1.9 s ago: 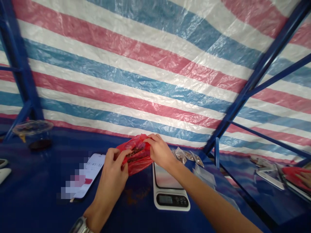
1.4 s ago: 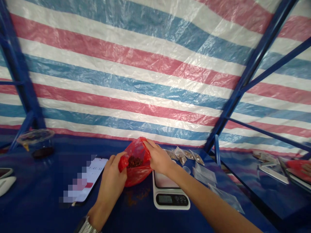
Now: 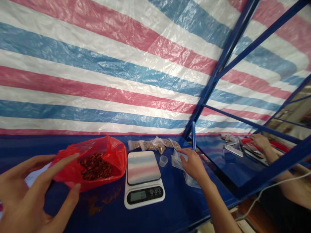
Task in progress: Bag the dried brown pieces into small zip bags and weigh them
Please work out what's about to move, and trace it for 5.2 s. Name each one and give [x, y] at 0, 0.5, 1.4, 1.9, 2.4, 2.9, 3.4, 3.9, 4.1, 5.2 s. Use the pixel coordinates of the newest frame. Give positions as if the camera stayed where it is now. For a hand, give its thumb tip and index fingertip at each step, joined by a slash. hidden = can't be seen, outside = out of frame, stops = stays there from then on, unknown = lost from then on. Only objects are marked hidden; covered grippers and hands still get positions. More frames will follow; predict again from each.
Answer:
red plastic bag of dried brown pieces: [93, 164] [93, 164] [93, 164] [93, 164] [93, 164] [93, 164] [94, 157] [95, 160] [94, 160] [74, 162]
small clear plastic scoop cup: [164, 161] [164, 161] [164, 161] [164, 159] [97, 161] [105, 155] [104, 154] [104, 155] [103, 159] [122, 151]
small clear zip bag: [180, 158] [184, 153] [112, 172] [102, 178] [95, 183] [77, 166] [74, 160] [71, 160] [72, 160] [116, 156]
right hand: [183, 155]/[177, 151] [183, 148]/[180, 148] [170, 150]/[167, 148] [164, 160]/[165, 153] [99, 165]/[91, 155] [110, 156]/[100, 150] [110, 156]/[103, 149] [110, 158]/[101, 152] [111, 161]/[99, 158] [124, 155]/[115, 148]

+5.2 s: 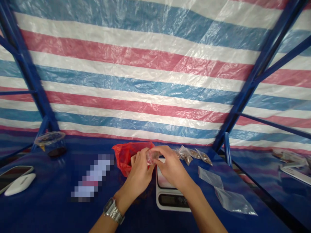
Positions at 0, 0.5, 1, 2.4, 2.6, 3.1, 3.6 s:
small clear plastic scoop cup: [155, 155] [139, 157] [139, 157] [143, 155] [140, 157] [141, 150] [141, 158]
small clear zip bag: [149, 159] [137, 161] [128, 165] [137, 158] [138, 160] [129, 159] [128, 160]
left hand: [151, 162]/[152, 152] [145, 158]/[145, 155] [131, 166]/[126, 169] [139, 160]/[140, 158] [139, 161]/[141, 158] [134, 158]/[132, 160] [129, 169]/[130, 162]
right hand: [156, 159]/[149, 152] [149, 160]/[132, 152] [143, 155]/[139, 151] [145, 159]/[138, 152] [146, 158]/[133, 155] [146, 154]/[136, 148] [144, 159]/[139, 155]

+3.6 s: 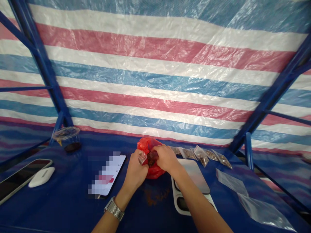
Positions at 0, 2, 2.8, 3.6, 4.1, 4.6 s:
small clear plastic scoop cup: [154, 156] [156, 155] [155, 155] [151, 146] [159, 160] [156, 163]
right hand: [158, 157]/[152, 153] [163, 158]/[156, 153] [159, 159]/[155, 155] [155, 148]/[146, 143] [167, 163]/[155, 160] [161, 168]/[151, 165]

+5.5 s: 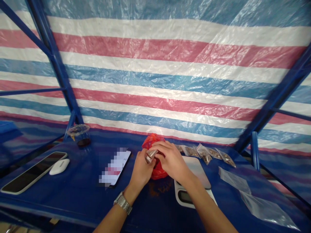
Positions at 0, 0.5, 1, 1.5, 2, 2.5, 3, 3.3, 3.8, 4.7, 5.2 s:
small clear plastic scoop cup: [153, 153] [160, 147] hidden hidden hidden [161, 154] stops
small clear zip bag: [149, 157] [146, 153] [152, 149] [178, 157] [193, 173] [193, 173] [193, 173] [192, 173] [183, 160] [190, 164] [188, 161]
left hand: [152, 159]/[152, 157] [149, 157]/[147, 149] [157, 153]/[153, 145] [177, 151]/[177, 146] [175, 159]/[179, 155] [165, 156]/[170, 159] [166, 158]/[171, 160] [167, 159]/[173, 162] [180, 155]/[181, 154] [189, 154]/[190, 155] [188, 153]/[188, 155]
right hand: [157, 153]/[149, 153] [162, 151]/[157, 144] [158, 151]/[156, 152] [186, 147]/[183, 146] [200, 156]/[196, 153] [201, 153]/[196, 153] [192, 155]/[189, 156] [191, 157]/[191, 160] [190, 153]/[189, 149] [193, 152]/[192, 145] [190, 153]/[189, 144]

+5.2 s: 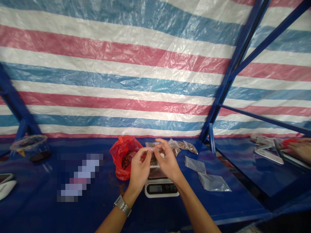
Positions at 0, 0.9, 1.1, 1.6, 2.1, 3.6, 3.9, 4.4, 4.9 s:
red plastic bag of dried brown pieces: [125, 157] [125, 157] [125, 157] [125, 157] [125, 157] [131, 157] [130, 164] [134, 159] [133, 158]
small clear plastic scoop cup: [132, 156] [132, 156] [132, 156] [132, 156] [132, 156] [135, 161] [136, 167] [133, 162] [133, 161]
small clear zip bag: [154, 157] [189, 147] [191, 146] [193, 148] stops
small clear zip bag: [195, 165] [195, 165] [195, 165] [180, 162] [164, 158] [118, 161] [112, 161] [118, 158] [118, 159]
left hand: [152, 150]/[154, 151] [143, 151]/[145, 147] [143, 152]/[145, 149] [137, 153]/[138, 149] [168, 169]/[162, 146] [120, 165]/[119, 156] [113, 166]/[112, 150] [120, 163]/[119, 148] [121, 165]/[124, 151]
right hand: [154, 149]/[155, 141] [182, 143]/[183, 142] [183, 146]/[180, 141] [187, 163]/[185, 160] [172, 153]/[173, 149] [132, 166]/[131, 163] [131, 168]/[129, 174] [133, 167]/[133, 161] [134, 166]/[131, 159]

